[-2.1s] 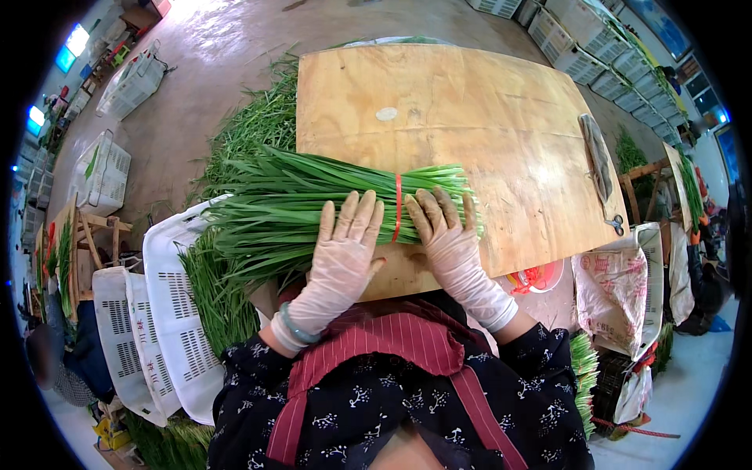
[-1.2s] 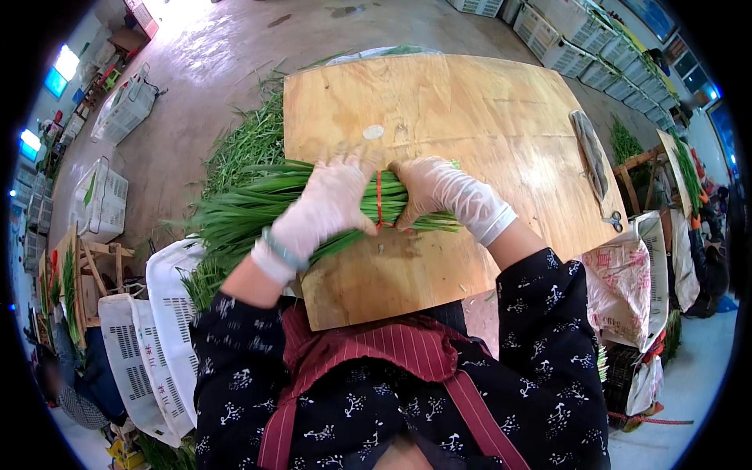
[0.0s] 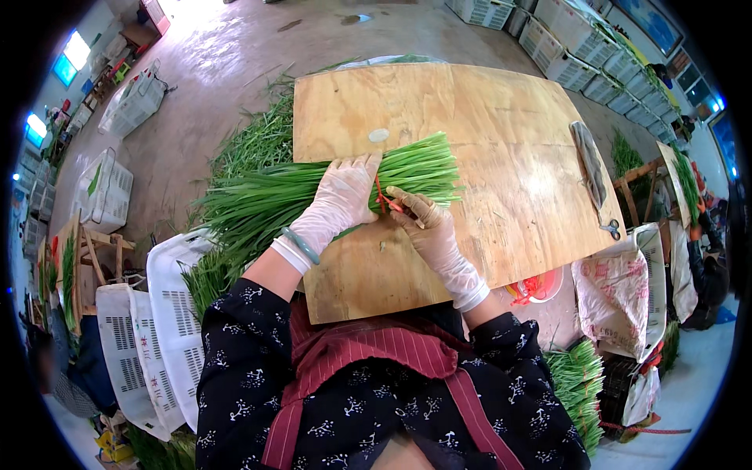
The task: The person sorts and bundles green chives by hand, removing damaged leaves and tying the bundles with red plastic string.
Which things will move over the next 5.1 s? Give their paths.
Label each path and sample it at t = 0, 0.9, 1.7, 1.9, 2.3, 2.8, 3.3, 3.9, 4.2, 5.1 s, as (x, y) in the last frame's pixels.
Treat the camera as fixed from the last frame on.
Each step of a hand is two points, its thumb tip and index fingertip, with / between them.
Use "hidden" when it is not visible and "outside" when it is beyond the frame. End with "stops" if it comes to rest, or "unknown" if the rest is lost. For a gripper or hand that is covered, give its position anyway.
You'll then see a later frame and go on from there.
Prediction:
tied bundle of green chives: (335, 194) (336, 194) (357, 198) (334, 206) (421, 201) (503, 285) (545, 398) (544, 392) stops
left hand: (372, 212)/(374, 153) (383, 198)/(389, 144) (364, 165)/(356, 134) (365, 171)/(371, 165) (457, 213)/(463, 180) (551, 321)/(568, 293) (524, 229)/(532, 209) (455, 197)/(470, 178) (420, 180)/(413, 156) (355, 188)/(348, 167)
right hand: (393, 216)/(392, 187) (402, 221)/(402, 216) (407, 264)/(404, 247) (390, 223)/(389, 202) (525, 218)/(511, 203) (576, 322)/(565, 304) (575, 407)/(585, 427) (540, 420)/(541, 423) (506, 339)/(502, 339) (539, 316)/(533, 315)

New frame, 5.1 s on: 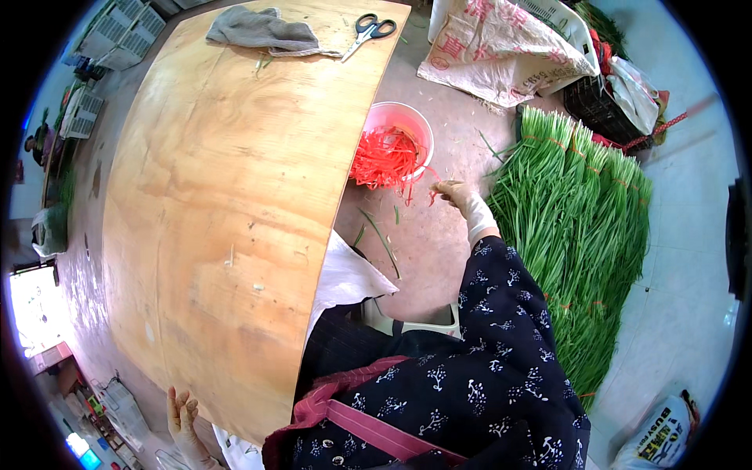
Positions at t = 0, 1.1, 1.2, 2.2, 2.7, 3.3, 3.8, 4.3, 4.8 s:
red plastic string: (435, 194) (221, 254) (242, 198) (188, 390) (188, 456) stops
loose bunch of green chives: hidden hidden hidden (291, 424) (290, 426) (292, 422) (293, 404) (290, 416) (282, 418)
left hand: (182, 406)/(170, 389) outside outside (291, 411)/(270, 425) (290, 430)/(282, 426) (265, 447)/(267, 456) (267, 419)/(264, 423) (275, 438)/(278, 435) (272, 435)/(267, 440)
right hand: (439, 179)/(434, 185) (242, 254)/(224, 227) (254, 208)/(234, 185) (135, 330)/(105, 318) (258, 441)/(255, 422) (264, 413)/(262, 399) (271, 393)/(267, 379) (263, 415)/(263, 396) (264, 407)/(252, 393)

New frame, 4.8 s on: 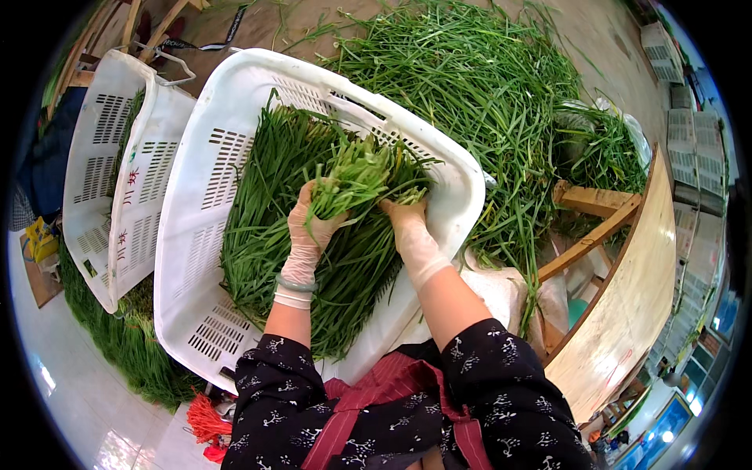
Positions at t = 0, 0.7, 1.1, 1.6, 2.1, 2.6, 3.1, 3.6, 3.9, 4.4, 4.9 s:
loose bunch of green chives: (353, 211) (346, 208) (344, 212) (324, 254) (337, 223) (359, 269) (407, 330) (501, 300) (543, 236) (683, 226) (625, 303)
left hand: (346, 208)/(324, 182) (345, 220)/(318, 191) (346, 225)/(311, 186) (296, 243)/(303, 211) (358, 239)/(326, 207) (345, 198)/(318, 174) (373, 205)/(340, 168) (353, 229)/(328, 198) (359, 262)/(330, 229) (293, 248)/(273, 232) (626, 329)/(614, 311)
right hand: (392, 200)/(419, 187) (345, 118)/(338, 127) (329, 129)/(324, 145) (329, 200)/(301, 215) (309, 241)/(326, 185) (364, 233)/(367, 211) (446, 367)/(446, 304) (690, 313)/(687, 254) (726, 291)/(733, 240) (691, 356)/(699, 331) (604, 379)/(608, 359)

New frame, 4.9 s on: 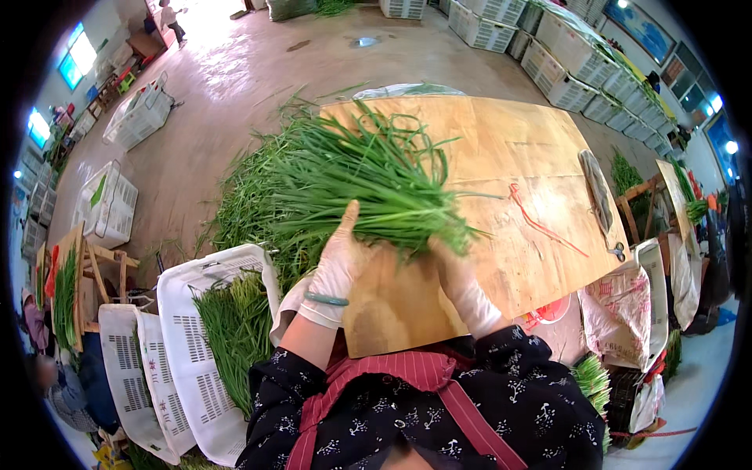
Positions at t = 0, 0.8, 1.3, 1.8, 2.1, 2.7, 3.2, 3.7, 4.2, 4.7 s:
loose bunch of green chives: (370, 194) (350, 221) (383, 118) (384, 150) (391, 144) (371, 147) (377, 142) (395, 149) (361, 167) (323, 160)
left hand: (352, 207)/(370, 207) (329, 204)/(343, 203) (387, 120)/(374, 93) (408, 179)/(394, 153) (419, 173)/(408, 147) (405, 146)/(384, 117) (423, 156)/(401, 123) (425, 136)/(418, 115) (376, 140)/(372, 120) (335, 100)/(337, 99)
right hand: (440, 239)/(436, 225) (341, 210)/(345, 193) (381, 154)/(393, 75) (397, 212)/(383, 157) (400, 201)/(399, 134) (380, 199)/(383, 129) (376, 210)/(372, 136) (390, 204)/(397, 120) (472, 246)/(469, 165) (380, 268)/(366, 191)

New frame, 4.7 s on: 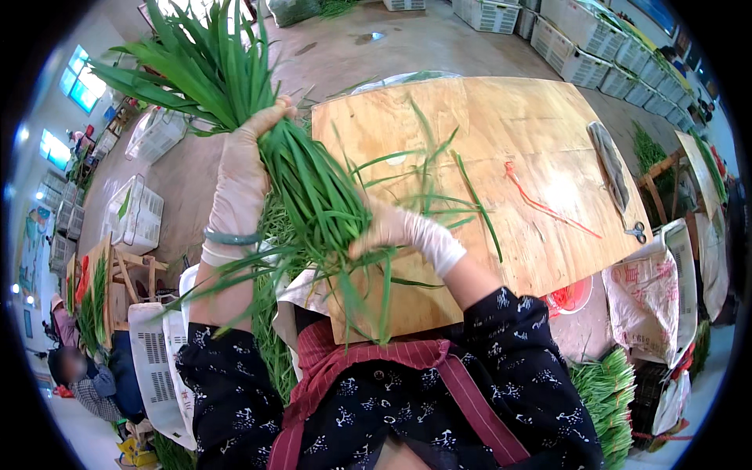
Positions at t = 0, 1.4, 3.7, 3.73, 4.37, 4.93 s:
loose bunch of green chives: (282, 159) (188, 178) (196, 203) (197, 204) (195, 221) (174, 230)
left hand: (278, 105)/(285, 102) (106, 160)/(113, 153) (139, 242)/(146, 219) (139, 240)/(146, 218) (128, 252)/(128, 237) (121, 270)/(113, 242)
right hand: (350, 256)/(340, 182) (258, 112)/(227, 148) (259, 205)/(257, 196) (254, 210)/(251, 202) (267, 157)/(267, 143) (224, 200)/(234, 191)

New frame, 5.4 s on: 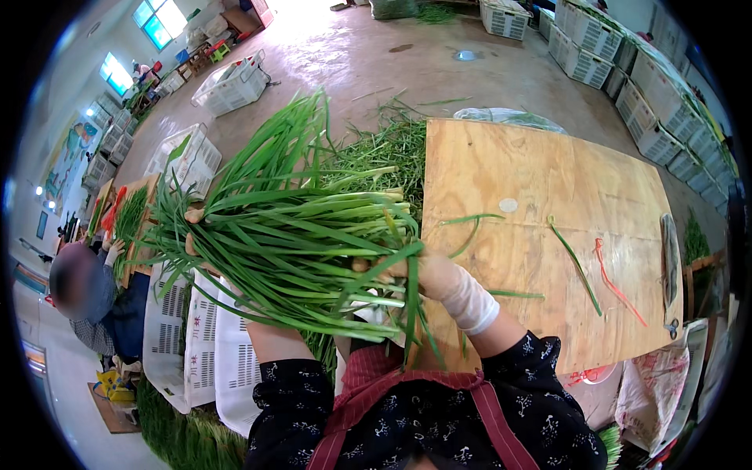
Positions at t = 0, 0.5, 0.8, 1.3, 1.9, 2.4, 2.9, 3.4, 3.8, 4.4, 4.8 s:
loose bunch of green chives: (282, 235) (295, 252) (282, 254) (280, 245) (285, 249) (283, 255) (250, 261) (268, 255) (265, 267) hidden hidden
left hand: (189, 233)/(191, 208) (204, 235)/(205, 213) (186, 227)/(189, 206) (189, 229)/(192, 209) (192, 239)/(196, 220) (187, 241)/(190, 222) (169, 256)/(170, 238) (180, 260)/(184, 242) (178, 267)/(181, 248) unknown
right hand: (373, 271)/(361, 265) (463, 301)/(464, 315) (486, 174)/(476, 169) (398, 207)/(375, 198) (433, 157)/(436, 151) (387, 192)/(385, 174) (468, 258)/(464, 208) (396, 164)/(396, 141) (357, 159)/(358, 156) (359, 205)/(355, 208) (401, 217)/(395, 180)

